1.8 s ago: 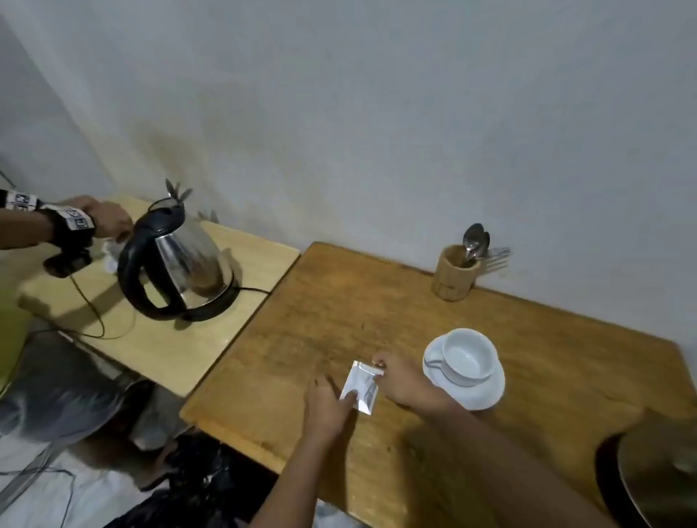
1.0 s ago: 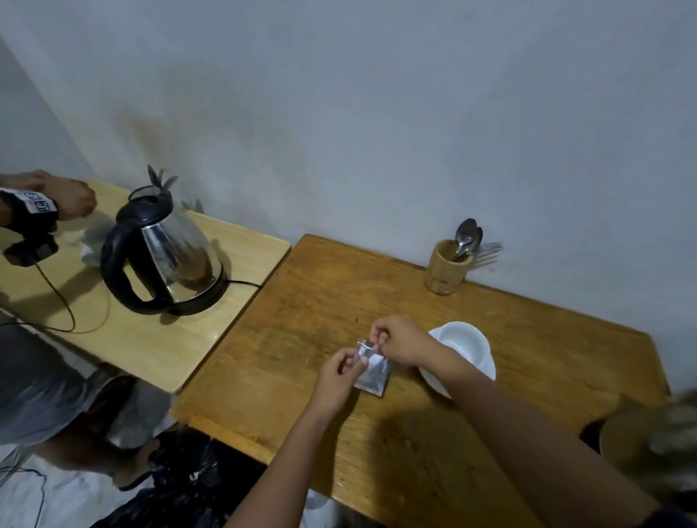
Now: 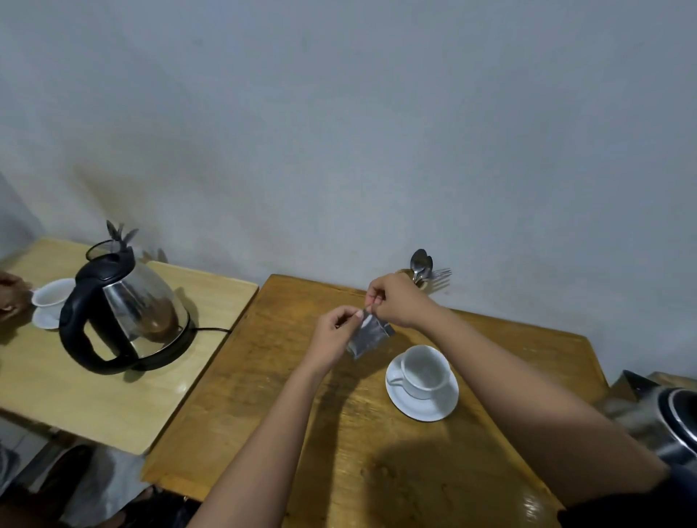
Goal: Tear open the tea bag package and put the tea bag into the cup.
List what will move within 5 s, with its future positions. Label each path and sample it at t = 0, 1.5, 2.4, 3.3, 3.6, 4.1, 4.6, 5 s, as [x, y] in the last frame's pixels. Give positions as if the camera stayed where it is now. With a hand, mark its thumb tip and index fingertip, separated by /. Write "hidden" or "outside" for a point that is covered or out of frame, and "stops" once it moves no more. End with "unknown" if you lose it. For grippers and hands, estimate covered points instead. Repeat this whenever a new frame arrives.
silver foil sachet: [368, 335] [312, 319] [293, 318] [334, 334] [348, 338] [349, 328] [428, 318] [450, 342]
narrow silver foil strip: hidden hidden hidden [342, 393] [341, 422] [343, 431] stops
left hand: [363, 312]/[371, 315] [304, 303]/[306, 312] [282, 304]/[290, 314] [325, 318]/[329, 319] [338, 320]/[343, 320] [338, 315]/[341, 315] [411, 306]/[412, 305] [440, 343]/[438, 322]
right hand: [374, 307]/[367, 311] [335, 334]/[324, 330] [347, 360]/[342, 364] [363, 381]/[353, 378] [364, 410]/[356, 409] [365, 405]/[356, 398] [428, 326]/[426, 327] [455, 348]/[455, 349]

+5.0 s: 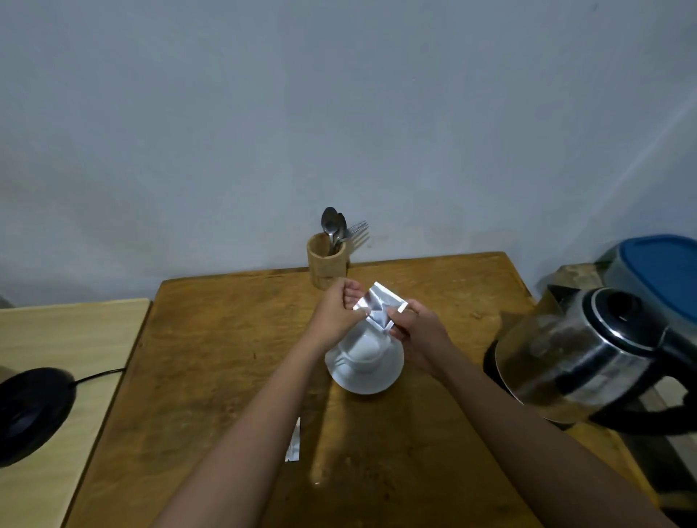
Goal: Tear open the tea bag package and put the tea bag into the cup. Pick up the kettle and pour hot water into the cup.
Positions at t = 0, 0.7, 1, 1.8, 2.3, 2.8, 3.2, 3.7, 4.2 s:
silver foil sachet: [380, 306] [368, 329] [366, 327] [362, 329] [364, 326] [300, 361] [291, 440] [295, 446] hidden
left hand: [371, 310]/[363, 288] [360, 332]/[361, 334] [357, 331]/[347, 334] [356, 323]/[359, 323] [354, 320]/[357, 319] [291, 346]/[285, 338] [282, 427]/[277, 425] [281, 432]/[281, 417] [305, 389]/[297, 377]
right hand: [387, 310]/[388, 313] [371, 327]/[370, 325] [378, 320]/[380, 323] [375, 319]/[373, 323] [377, 317]/[375, 327] [304, 347]/[310, 336] [305, 425]/[300, 418] [303, 431]/[300, 421] [375, 345]/[360, 337]

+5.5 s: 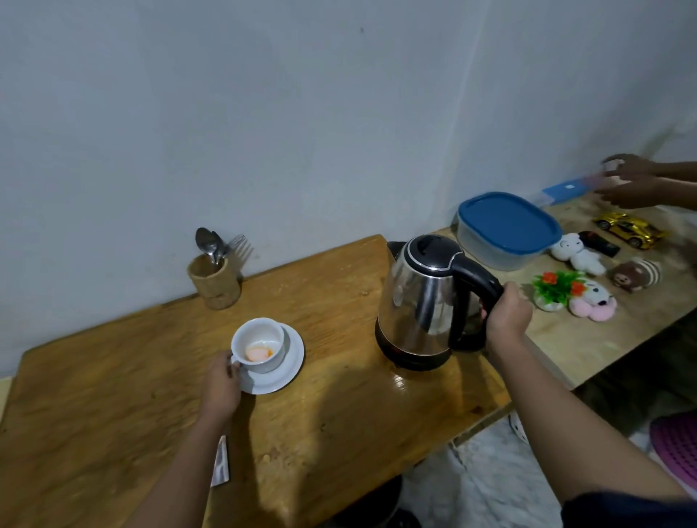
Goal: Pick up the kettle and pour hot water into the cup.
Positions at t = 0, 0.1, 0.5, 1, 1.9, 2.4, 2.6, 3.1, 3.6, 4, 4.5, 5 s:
steel electric kettle with black handle: [423, 303] [419, 300] [388, 276] [328, 312] [319, 293] [319, 289] [319, 289] [318, 295] [327, 286] [321, 284] [316, 286] [322, 289]
right hand: [505, 286]/[488, 300] [504, 273]/[487, 292] [435, 202]/[440, 237] [302, 237]/[323, 257] [253, 237]/[276, 252] [254, 232]/[276, 247] [253, 233]/[277, 249] [252, 245]/[278, 257] [258, 237]/[283, 250] [253, 238]/[277, 255] [246, 243]/[271, 258] [252, 245]/[274, 259]

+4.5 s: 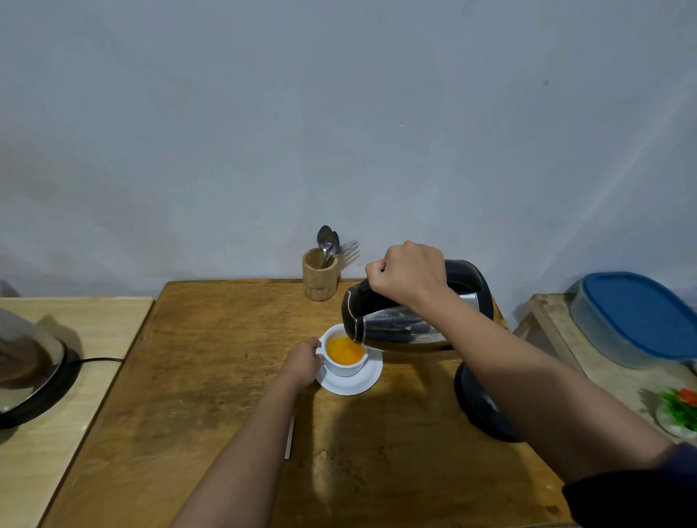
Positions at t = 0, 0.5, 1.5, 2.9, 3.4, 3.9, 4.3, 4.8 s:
steel electric kettle with black handle: [415, 312] [419, 317] [418, 319] [421, 338] [468, 339] [528, 352] [530, 362] [537, 371]
right hand: [379, 257]/[399, 278] [383, 260]/[401, 280] [377, 258]/[395, 281] [419, 260]/[431, 286] [562, 303]/[540, 322] [641, 364]/[608, 374] [644, 381]/[609, 392] [657, 405]/[637, 414]

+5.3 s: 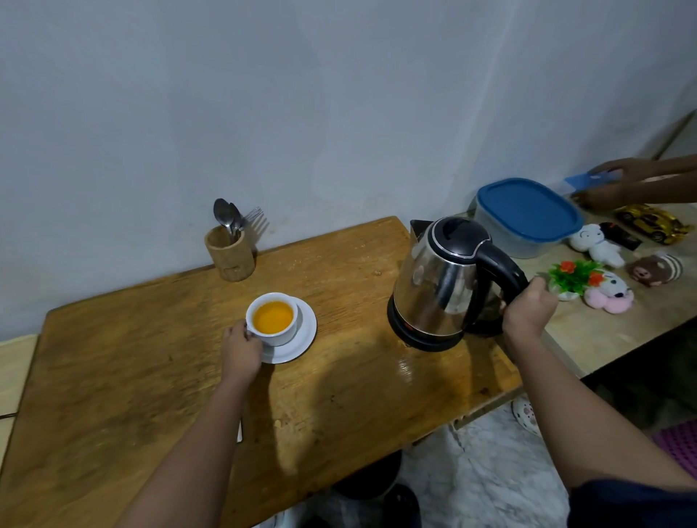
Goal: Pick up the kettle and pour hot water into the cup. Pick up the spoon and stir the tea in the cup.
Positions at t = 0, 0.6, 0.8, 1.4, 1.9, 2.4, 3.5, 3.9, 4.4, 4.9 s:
metal spoon: [223, 216] [223, 216] [223, 216] [223, 216] [223, 216] [223, 216] [212, 221] [181, 184] [260, 279] [278, 305]
right hand: [537, 282]/[525, 294] [535, 283]/[529, 294] [526, 271]/[515, 286] [542, 284]/[534, 295] [536, 268]/[521, 284] [342, 187]/[338, 196] [217, 233]/[220, 234] [196, 194]/[199, 196] [287, 254]/[290, 265] [283, 284]/[276, 283]

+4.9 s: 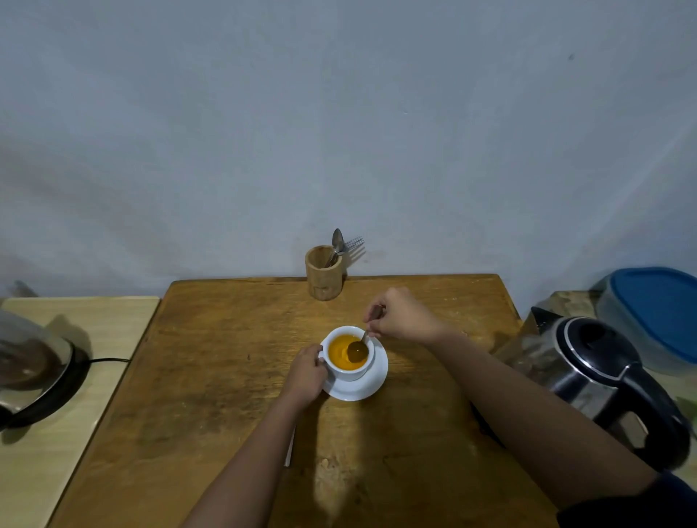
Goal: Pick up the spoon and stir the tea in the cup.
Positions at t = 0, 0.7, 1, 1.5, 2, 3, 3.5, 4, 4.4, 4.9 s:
metal spoon: [359, 347] [347, 346] [348, 357] [341, 342] [350, 355] [343, 358] [346, 340] [337, 349] [353, 347] [336, 348]
right hand: [369, 326]/[362, 323] [352, 330]/[345, 334] [350, 328]/[344, 330] [349, 320]/[344, 320] [345, 329]/[342, 331] [340, 327]/[337, 330] [349, 327]/[342, 329] [341, 325]/[336, 326] [353, 326]/[348, 326] [342, 331]/[337, 332]

